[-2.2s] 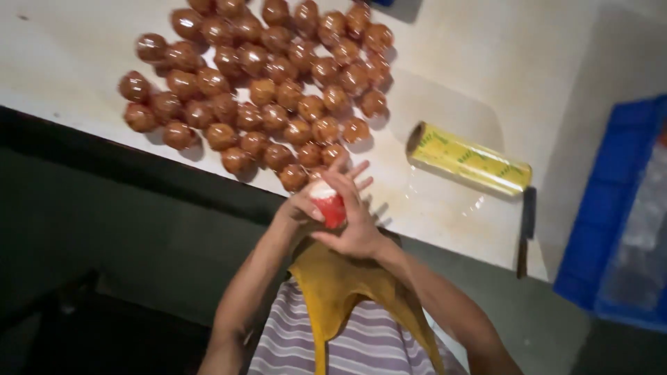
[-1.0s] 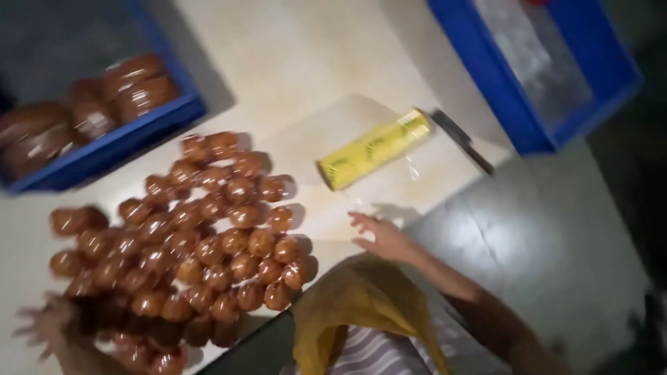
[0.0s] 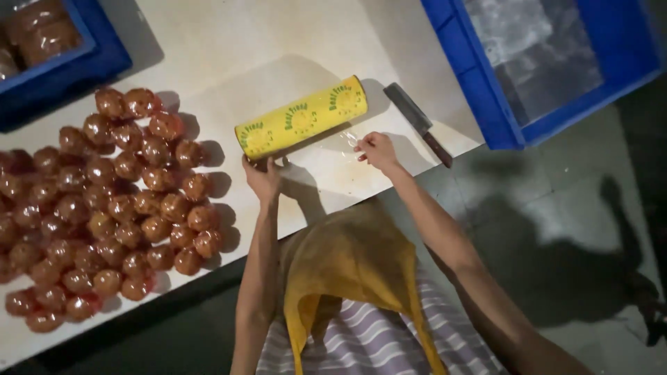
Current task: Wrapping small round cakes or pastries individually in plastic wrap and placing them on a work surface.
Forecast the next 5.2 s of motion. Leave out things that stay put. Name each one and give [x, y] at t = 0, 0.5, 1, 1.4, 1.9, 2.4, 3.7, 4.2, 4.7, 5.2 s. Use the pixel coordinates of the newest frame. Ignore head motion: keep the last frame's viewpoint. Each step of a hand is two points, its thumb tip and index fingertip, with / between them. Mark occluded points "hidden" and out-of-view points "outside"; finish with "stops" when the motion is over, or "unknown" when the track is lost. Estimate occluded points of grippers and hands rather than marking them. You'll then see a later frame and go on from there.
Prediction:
yellow plastic wrap roll: [301, 117] [299, 110] [291, 95] [252, 16] hidden hidden [293, 138] stops
small cake in red cup: hidden hidden hidden hidden hidden hidden outside outside [479, 56] [408, 216]
left hand: [270, 158]/[245, 151] [274, 146]/[251, 142] [262, 157]/[261, 155] [143, 48]/[166, 54] [272, 205]/[281, 207] [300, 221]/[301, 221] unknown
right hand: [357, 144]/[360, 148] [358, 151]/[355, 153] [354, 113]/[356, 125] outside/[354, 7] [396, 161]/[396, 169] [395, 185]/[398, 190] outside outside [482, 76]/[477, 38] [449, 203]/[381, 203]

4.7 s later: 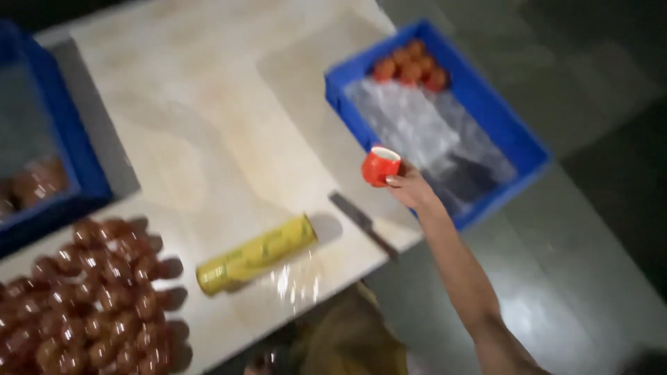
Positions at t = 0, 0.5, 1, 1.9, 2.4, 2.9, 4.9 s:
small cake in red cup: [381, 167] [347, 305] [331, 333] [280, 318] [275, 318] [276, 311] hidden
left hand: [272, 358]/[269, 360] [266, 366]/[266, 364] [265, 364]/[266, 365] [271, 314]/[267, 313] [276, 321]/[276, 305] [277, 316]/[278, 299] unknown
right hand: [387, 180]/[379, 155] [379, 288]/[321, 299] [355, 313]/[301, 319] [281, 326]/[280, 296] [288, 325]/[286, 296] [315, 308]/[311, 291] unknown

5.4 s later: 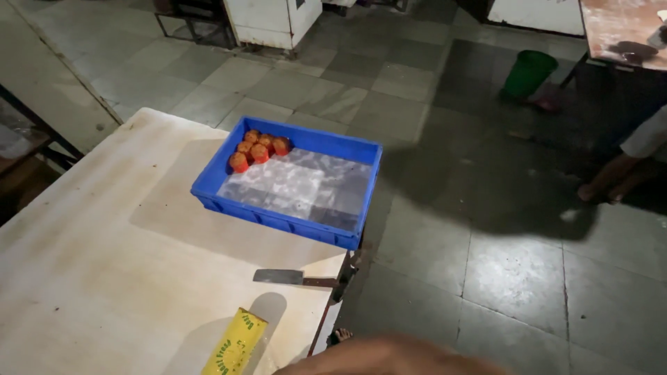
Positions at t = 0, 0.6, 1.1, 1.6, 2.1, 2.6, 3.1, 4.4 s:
wooden-handled knife: [297, 278] [297, 278] [278, 309] [245, 333] outside [303, 311] [284, 335] [279, 339]

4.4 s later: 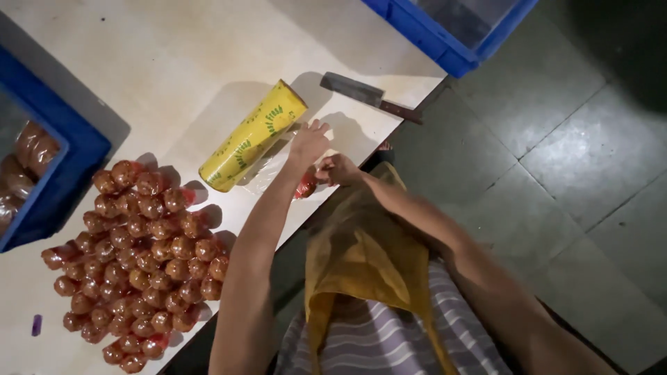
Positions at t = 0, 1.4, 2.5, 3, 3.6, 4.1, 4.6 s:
small cake in red cup: [305, 183] [296, 179] [291, 242] [351, 164] [332, 147] [276, 174] [189, 216]
left hand: [317, 144]/[319, 144] [303, 187]/[293, 170] [276, 173]/[270, 173] unknown
right hand: [315, 174]/[318, 174] [310, 204]/[290, 189] [306, 254]/[286, 250] [351, 185]/[334, 157] [339, 164]/[324, 122] [288, 196]/[245, 148] [196, 238]/[163, 209]

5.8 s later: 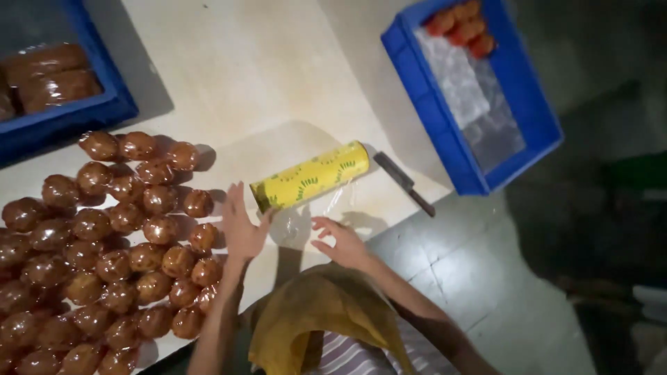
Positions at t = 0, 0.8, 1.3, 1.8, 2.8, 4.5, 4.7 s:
yellow plastic wrap roll: [310, 177] [302, 178] [304, 158] [307, 140] [315, 129] [315, 179] [315, 179]
small cake in red cup: [465, 32] [465, 32] [465, 32] [465, 32] hidden [441, 36] [447, 40]
left hand: [269, 208]/[238, 182] [289, 209]/[257, 206] [305, 217]/[308, 222] [245, 142]/[255, 149] [334, 282]/[331, 280] unknown
right hand: [314, 243]/[312, 219] [365, 182]/[369, 166] [364, 188]/[363, 197] [377, 94]/[378, 106] [402, 236]/[403, 240] [457, 46]/[469, 18] [464, 51]/[469, 31]

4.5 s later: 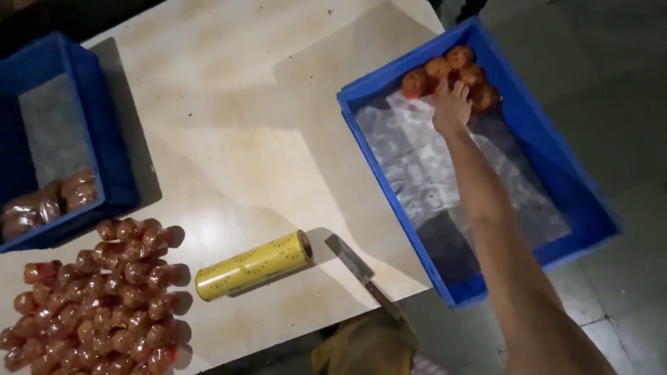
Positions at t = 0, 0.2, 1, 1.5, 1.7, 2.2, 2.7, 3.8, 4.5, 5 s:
small cake in red cup: [450, 89] [459, 92] [356, 307] [326, 363] [322, 360] [314, 360] [312, 373] [312, 358] [330, 315] [275, 320]
right hand: [438, 108]/[449, 75] [448, 113]/[450, 90] [335, 358]/[302, 328] outside outside outside outside outside [272, 370]/[268, 343] [250, 357]/[251, 328]

